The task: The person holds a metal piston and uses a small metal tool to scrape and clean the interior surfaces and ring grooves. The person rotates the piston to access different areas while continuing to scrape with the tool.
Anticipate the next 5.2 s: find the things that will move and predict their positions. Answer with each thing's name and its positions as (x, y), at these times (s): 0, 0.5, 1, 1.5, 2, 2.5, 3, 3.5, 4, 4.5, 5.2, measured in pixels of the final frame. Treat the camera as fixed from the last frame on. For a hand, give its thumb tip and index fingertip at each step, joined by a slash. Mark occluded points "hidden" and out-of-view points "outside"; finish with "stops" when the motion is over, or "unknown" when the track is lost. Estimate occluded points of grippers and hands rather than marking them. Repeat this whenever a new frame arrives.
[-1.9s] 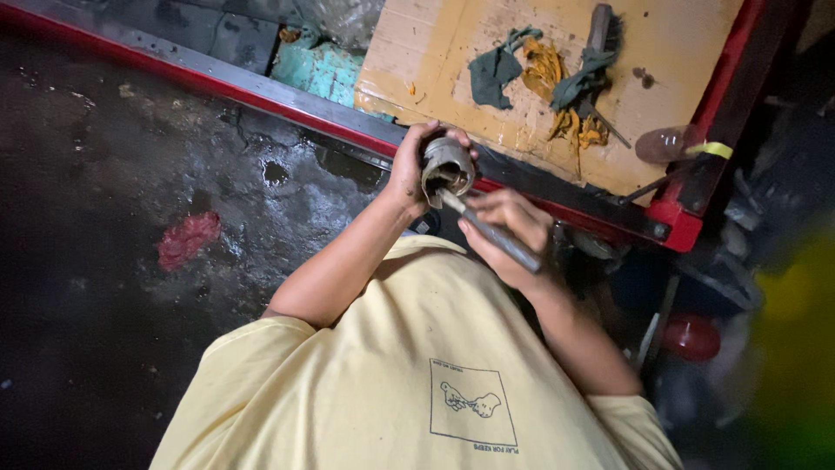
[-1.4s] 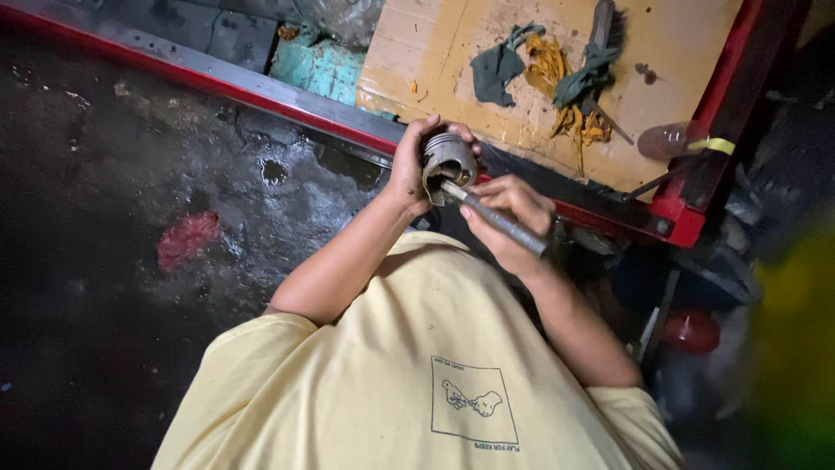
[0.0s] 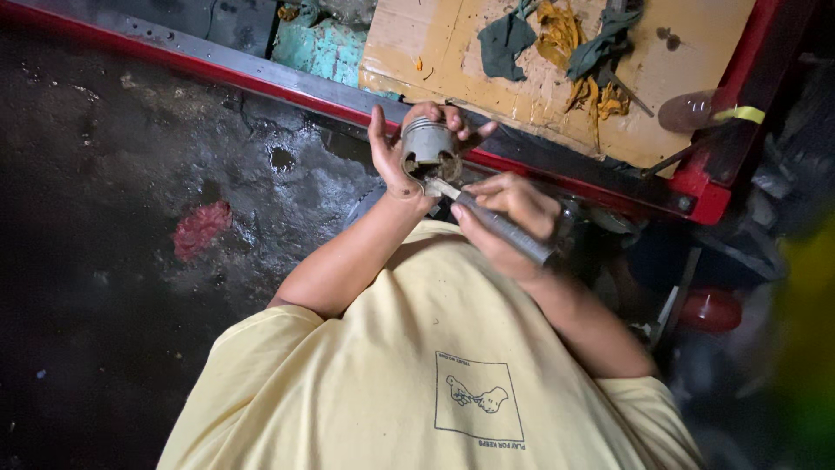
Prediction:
metal piston: (429, 150) (429, 148) (446, 138) (434, 117) (449, 97) (436, 94) (433, 107) (433, 105) (425, 111) (455, 112) (489, 124)
metal scraper tool: (496, 225) (491, 211) (517, 196) (596, 145) (604, 99) (557, 34) (552, 89) (549, 55) (587, 21) (648, 96) (607, 158)
thin green cloth strip: (526, 8) (526, 8) (526, 8) (526, 8) (526, 8) (526, 8) (540, 33) (535, 35) (554, 25) (592, 111) (554, 175)
dark green rag: (504, 46) (504, 46) (504, 46) (504, 46) (504, 46) (504, 46) (522, 101) (521, 107) (529, 91) (550, 97) (550, 97)
left hand: (369, 106)/(435, 121) (366, 106)/(430, 114) (406, 98)/(448, 102) (416, 76)/(443, 78) (437, 50)/(462, 49) (420, 48)/(445, 48) (416, 61)/(442, 60) (415, 62)/(440, 58) (404, 69)/(429, 65) (438, 70)/(464, 69) (473, 92)/(496, 84)
right hand: (458, 211)/(485, 217) (458, 195)/(487, 197) (476, 176)/(501, 178) (579, 122)/(591, 121) (574, 67)/(571, 60) (528, 3)/outside (532, 71)/(538, 54) (528, 41)/(542, 31) outside (642, 61)/(641, 59) (566, 162)/(564, 151)

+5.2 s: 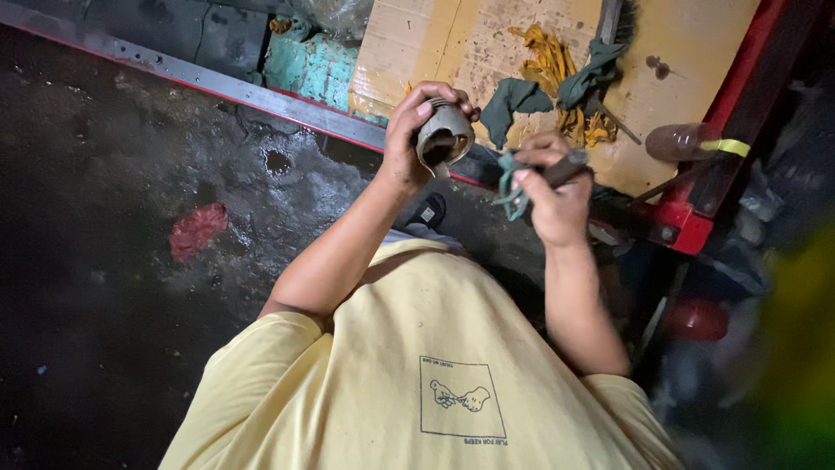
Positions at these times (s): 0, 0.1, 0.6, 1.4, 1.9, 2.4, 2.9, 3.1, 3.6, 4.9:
metal piston: (444, 137) (451, 140) (459, 148) (459, 156) (463, 159) (463, 159) (467, 163) (463, 162) (463, 168) (465, 183)
metal scraper tool: (558, 172) (545, 181) (482, 196) (485, 195) (491, 196) (480, 204) (502, 197) (487, 198) (490, 209) (474, 217)
thin green cloth strip: (510, 187) (493, 187) (462, 190) hidden hidden hidden hidden hidden (462, 200) hidden
left hand: (425, 106)/(450, 98) (433, 111)/(456, 100) (449, 134)/(463, 118) (447, 142)/(459, 124) (449, 145)/(461, 126) (453, 146)/(464, 129) (460, 154)/(468, 136) (455, 149)/(465, 133) (449, 154)/(461, 140) (456, 170)/(465, 153)
right hand: (520, 175)/(518, 164) (500, 184)/(504, 170) (466, 195)/(466, 178) (470, 185)/(476, 167) (476, 184)/(487, 169) (465, 212)/(466, 188) (474, 195)/(472, 188) (469, 196)/(475, 180) (469, 206)/(472, 195) (462, 207)/(466, 201)

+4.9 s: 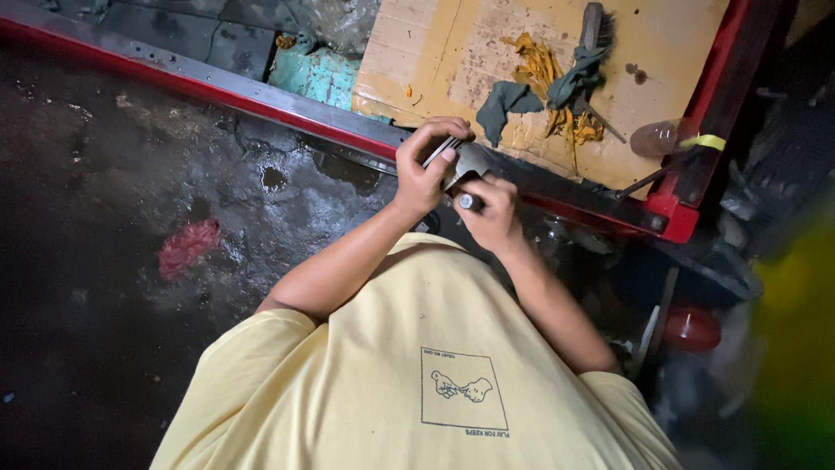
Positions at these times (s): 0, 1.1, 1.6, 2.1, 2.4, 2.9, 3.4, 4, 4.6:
metal piston: (462, 163) (421, 148) (430, 174) (467, 154) (454, 162) (462, 168) (452, 166) (427, 153) (443, 142)
metal scraper tool: (470, 202) (524, 204) (571, 229) (579, 198) (570, 191) (500, 154) (485, 159) (528, 176) (561, 153)
thin green cloth strip: hidden (476, 174) (523, 196) (545, 172) (527, 173) hidden hidden (482, 182) (515, 150)
left hand: (453, 151)/(461, 136) (397, 115)/(423, 108) (412, 141)/(448, 144) (442, 124)/(477, 131) (437, 122)/(474, 137) (460, 144)/(468, 140) (451, 144)/(454, 139) (409, 120)/(446, 121) (419, 115)/(458, 107)
right hand: (458, 193)/(462, 187) (486, 189)/(485, 181) (535, 219)/(538, 209) (548, 179)/(575, 158) (532, 177)/(543, 169) (475, 158)/(493, 147) (463, 161)/(478, 146) (499, 167)/(513, 149) (536, 137)/(537, 130)

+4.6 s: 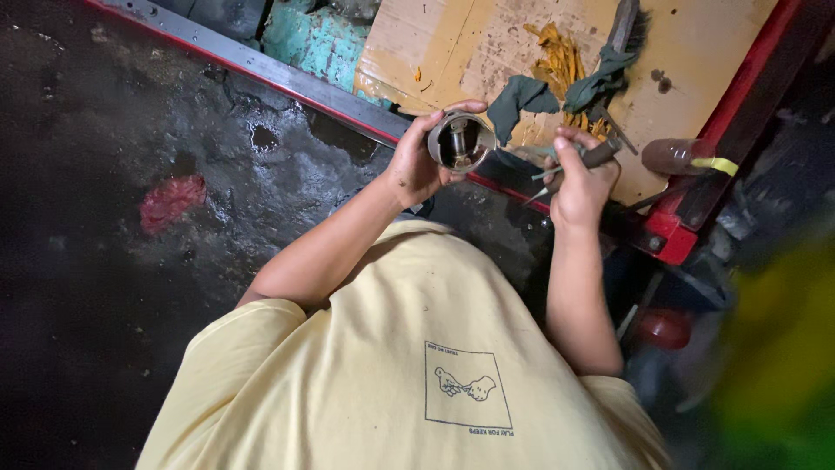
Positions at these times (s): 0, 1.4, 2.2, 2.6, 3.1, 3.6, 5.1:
metal piston: (462, 142) (446, 157) (441, 160) (425, 160) (427, 163) (433, 175) (427, 142)
metal scraper tool: (584, 163) (598, 214) (503, 230) (525, 223) (537, 203) (521, 233) (499, 197)
thin green cloth strip: (538, 158) (520, 74) stops
left hand: (440, 110)/(483, 105) (428, 121)/(465, 125) (428, 125)/(456, 128) (411, 123)/(432, 117) (398, 118)/(430, 131) (419, 133)/(447, 139) (405, 100)/(434, 111)
right hand: (560, 143)/(563, 135) (577, 219)/(599, 202) (473, 218)/(501, 214) (492, 218)/(513, 208) (510, 199)/(527, 186) (486, 228)/(500, 218) (460, 184)/(477, 179)

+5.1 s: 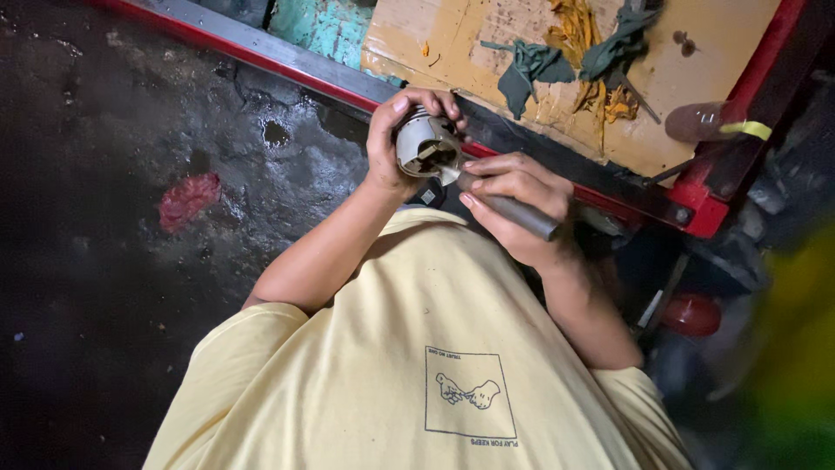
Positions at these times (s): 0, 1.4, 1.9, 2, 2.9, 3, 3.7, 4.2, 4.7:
metal piston: (427, 145) (447, 151) (445, 144) (436, 139) (430, 126) (440, 130) (433, 126) (429, 109) (424, 80)
metal scraper tool: (506, 205) (507, 207) (512, 205) (508, 212) (498, 205) (504, 193) (485, 206) (486, 174) (460, 165)
left hand: (401, 99)/(434, 110) (419, 87)/(456, 122) (418, 68)/(458, 114) (414, 66)/(455, 115) (408, 53)/(446, 97) (410, 56)/(449, 99) (412, 47)/(450, 95) (413, 31)/(446, 79) (413, 1)/(447, 55)
right hand: (463, 192)/(480, 187) (473, 199)/(484, 195) (479, 202)/(493, 201) (475, 202)/(488, 203) (468, 199)/(476, 197) (469, 186)/(478, 187) (458, 189)/(472, 190) (450, 162)/(466, 160) (426, 141)/(442, 149)

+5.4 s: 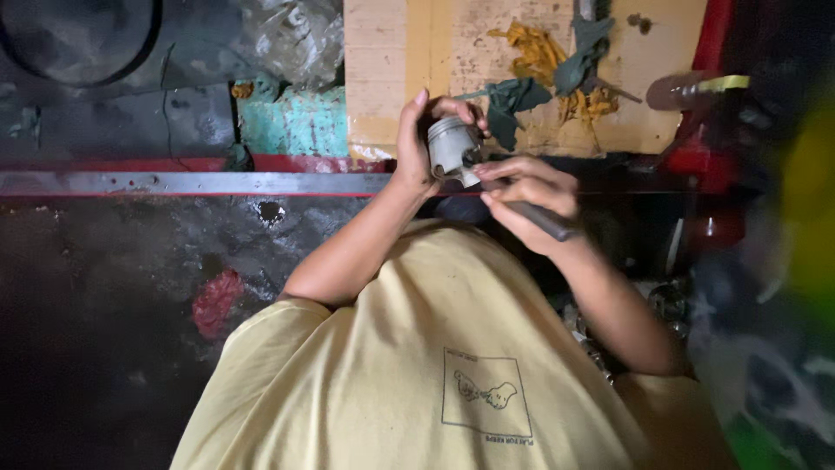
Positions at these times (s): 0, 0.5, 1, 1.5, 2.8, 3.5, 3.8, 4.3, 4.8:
metal piston: (454, 149) (456, 163) (450, 164) (450, 145) (441, 146) (437, 154) (435, 149) (443, 152) (447, 149)
metal scraper tool: (524, 208) (519, 232) (506, 232) (500, 216) (503, 212) (505, 197) (502, 190) (513, 206) (515, 225)
left hand: (421, 92)/(465, 124) (428, 98)/(469, 135) (427, 109)/(464, 141) (422, 93)/(462, 124) (398, 93)/(447, 118) (398, 101)/(442, 127) (398, 96)/(442, 123) (407, 81)/(454, 124) (420, 76)/(464, 124)
right hand: (484, 196)/(500, 202) (481, 216)/(494, 223) (474, 221)/(488, 223) (470, 200)/(488, 206) (463, 200)/(480, 208) (469, 187)/(485, 195) (466, 183)/(483, 189) (469, 194)/(488, 203) (471, 215)/(483, 221)

